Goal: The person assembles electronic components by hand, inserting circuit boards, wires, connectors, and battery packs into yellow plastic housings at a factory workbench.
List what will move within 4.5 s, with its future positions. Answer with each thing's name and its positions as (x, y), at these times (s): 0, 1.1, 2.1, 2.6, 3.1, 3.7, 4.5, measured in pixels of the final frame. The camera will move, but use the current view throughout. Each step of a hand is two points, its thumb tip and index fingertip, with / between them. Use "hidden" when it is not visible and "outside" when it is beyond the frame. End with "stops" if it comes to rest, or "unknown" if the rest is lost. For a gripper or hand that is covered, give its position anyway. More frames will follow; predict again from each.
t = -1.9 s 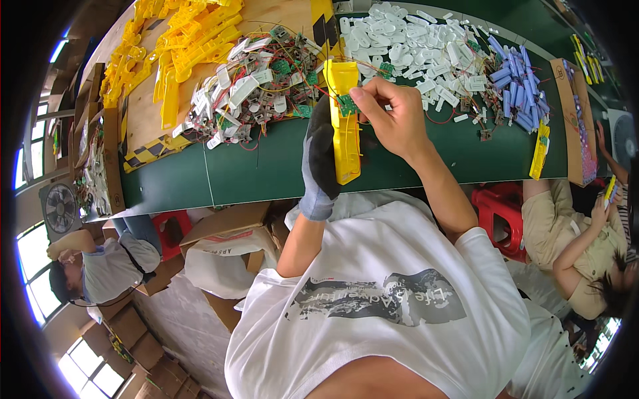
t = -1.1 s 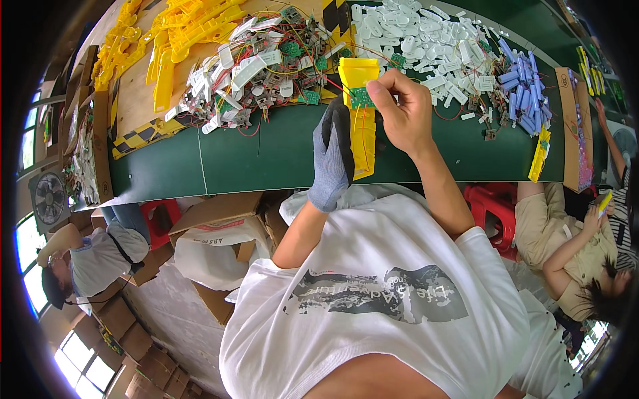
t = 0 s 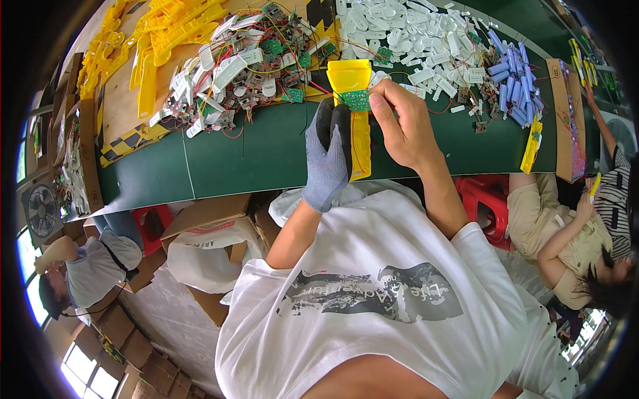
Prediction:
yellow plastic housing: (353, 120) (363, 124) (365, 128) (356, 127) (349, 125) (352, 130) (348, 127)
green circuit board with wires: (353, 101) (364, 112) (365, 112) (355, 111) (345, 111) (351, 114) (344, 113)
small white plastic cover: hidden hidden (400, 46) (386, 102) (376, 148) (368, 131) (395, 122)
left hand: (340, 107)/(351, 106) (327, 123)/(335, 113) (344, 118)/(340, 103) (350, 117)/(344, 100) (345, 116)/(339, 104) (347, 118)/(338, 99) (355, 116)/(349, 104)
right hand: (371, 96)/(376, 103) (377, 110)/(378, 117) (402, 53)/(402, 44) (379, 111)/(381, 107) (378, 134)/(379, 124) (376, 136)/(373, 130) (399, 105)/(394, 113)

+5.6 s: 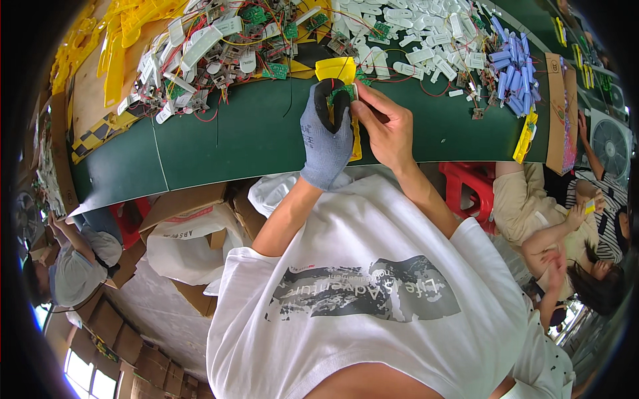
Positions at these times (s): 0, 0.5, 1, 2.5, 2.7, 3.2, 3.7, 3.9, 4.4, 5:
yellow plastic housing: (345, 108) (350, 105) (488, 102) (526, 136) stops
green circuit board with wires: (342, 92) (359, 95) (502, 103) (553, 151) stops
yellow plastic housing: hidden hidden hidden (214, 139) (240, 127) (182, 66) (245, 77) (258, 63) (180, 20) (290, 61)
green circuit board with wired white strip: hidden hidden hidden outside outside outside (337, 48) (364, 94) (380, 92) (371, 51)
left hand: (344, 98)/(338, 86) (342, 100)/(339, 90) (393, 137)/(386, 91) (218, 136)/(215, 127) (246, 131)/(236, 108) (201, 61)/(182, 54) (287, 66)/(236, 37) (290, 57)/(286, 29) (237, 20)/(161, 3) (295, 64)/(283, 28)
right hand: (355, 104)/(355, 82) (358, 107)/(359, 84) (463, 116)/(488, 100) (219, 2)/outside outside outside (335, 54)/(335, 48) (338, 67)/(334, 43) (349, 104)/(346, 65) (391, 37)/(372, 58)

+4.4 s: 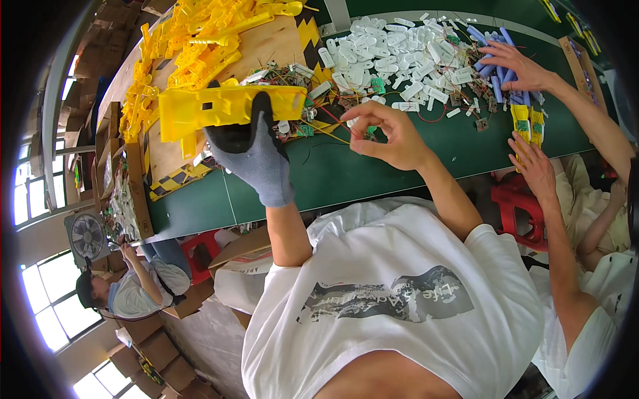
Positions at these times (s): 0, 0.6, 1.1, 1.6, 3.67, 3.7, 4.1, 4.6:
yellow plastic housing: (232, 108) (308, 125) (340, 133) (346, 132) (355, 141) (354, 141) (352, 143) (348, 141)
green circuit board with wired white strip: (367, 132) (352, 105) (338, 116) (343, 118) (354, 129) stops
left hand: (263, 106)/(218, 97) (310, 126)/(299, 102) (324, 126)/(333, 115) (329, 129)/(339, 117) (347, 140)/(347, 128) (347, 140)/(347, 127) (345, 142)/(344, 126) (343, 145)/(336, 128)
right hand: (354, 146)/(345, 119) (359, 91)/(357, 109) (342, 102)/(355, 113) (347, 101)/(358, 114) (367, 121)/(371, 121) (367, 122)/(369, 118) (362, 147)/(360, 133) (363, 149)/(362, 139)

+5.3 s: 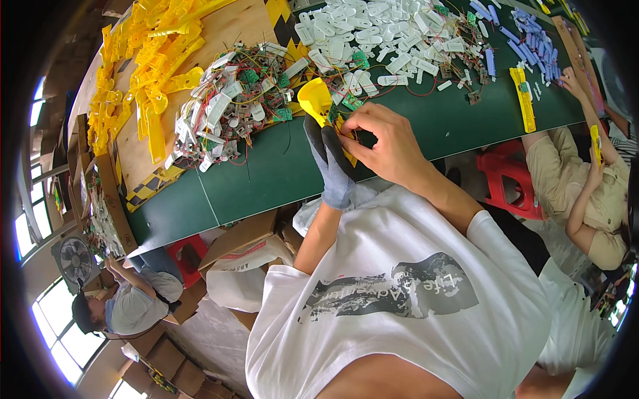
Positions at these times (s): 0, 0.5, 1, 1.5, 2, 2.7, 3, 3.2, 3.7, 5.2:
yellow plastic housing: (327, 120) (354, 136) (346, 130) (350, 131) (349, 125) (352, 126) (353, 127) (354, 126) (350, 128) (532, 82)
green circuit board with wired white strip: (333, 115) (359, 122) (341, 119) (347, 119) (344, 112) (347, 112) (349, 113) (349, 112) (345, 117) (533, 81)
small white plastic cover: hidden hidden hidden hidden (364, 35) (368, 125) (372, 121) (368, 108) (355, 114) hidden
left hand: (325, 128)/(314, 107) (339, 126)/(354, 121) (331, 127)/(322, 109) (343, 124)/(325, 101) (343, 116)/(338, 106) (345, 116)/(341, 105) (348, 117)/(343, 106) (348, 118)/(343, 107) (346, 120)/(342, 111) (184, 74)/(181, 65)
right hand: (347, 140)/(353, 130) (352, 83)/(360, 72) (396, 107)/(393, 105) (366, 43)/(370, 39) (365, 40)/(367, 31) (371, 115)/(369, 113) (368, 118)/(372, 114) (359, 119)/(361, 106) (359, 125)/(353, 102) (534, 90)/(540, 82)

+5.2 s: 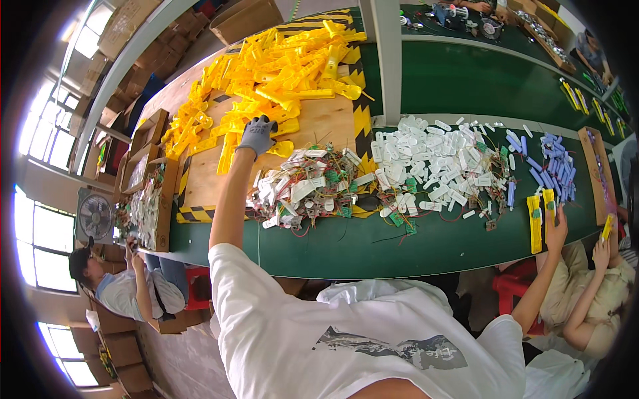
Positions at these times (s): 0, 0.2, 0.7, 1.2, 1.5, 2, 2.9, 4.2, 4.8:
yellow plastic housing: (277, 129) (267, 119) (342, 253) (366, 250) (340, 212) (338, 217) (346, 195) (302, 191) (296, 223)
green circuit board with wired white strip: hidden hidden hidden (395, 155) (439, 179) (400, 217) (400, 223) (377, 208) (369, 219)
left hand: (275, 138)/(275, 130) (263, 116)/(261, 111) (339, 244)/(339, 238) (374, 255)/(355, 234) (352, 217)/(331, 203) (362, 219)/(334, 205) (372, 213)/(355, 190) (331, 197)/(322, 186) (328, 228)/(318, 216)
right hand: (550, 214)/(557, 206) (525, 198)/(529, 191) (380, 160)/(393, 157) (394, 145)/(396, 148) (455, 154)/(438, 171) (404, 221)/(411, 226) (408, 230)/(406, 226) (425, 283)/(429, 271) (385, 270)/(386, 261)

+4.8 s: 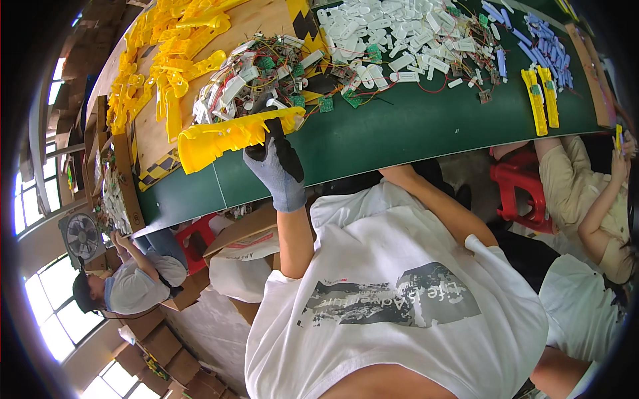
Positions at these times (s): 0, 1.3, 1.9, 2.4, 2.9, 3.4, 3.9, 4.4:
yellow plastic housing: (238, 135) (252, 99) (105, 140) (181, 99) (219, 76) (382, 27) (436, 29) (389, 27)
green circuit board with wired white strip: (326, 104) (339, 114) (184, 95) (171, 121) (207, 52) outside outside outside
left hand: (277, 128)/(262, 119) (283, 107)/(253, 97) (127, 137)/(106, 133) (179, 142)/(176, 94) (183, 79)/(235, 68) (324, 3)/(373, 27) outside/(404, 24) (354, 11)/(363, 32)
right hand: (368, 167)/(368, 155) (336, 125)/(345, 125) (176, 114)/(185, 88) (174, 97)/(182, 109) (211, 38)/(237, 42) outside outside outside

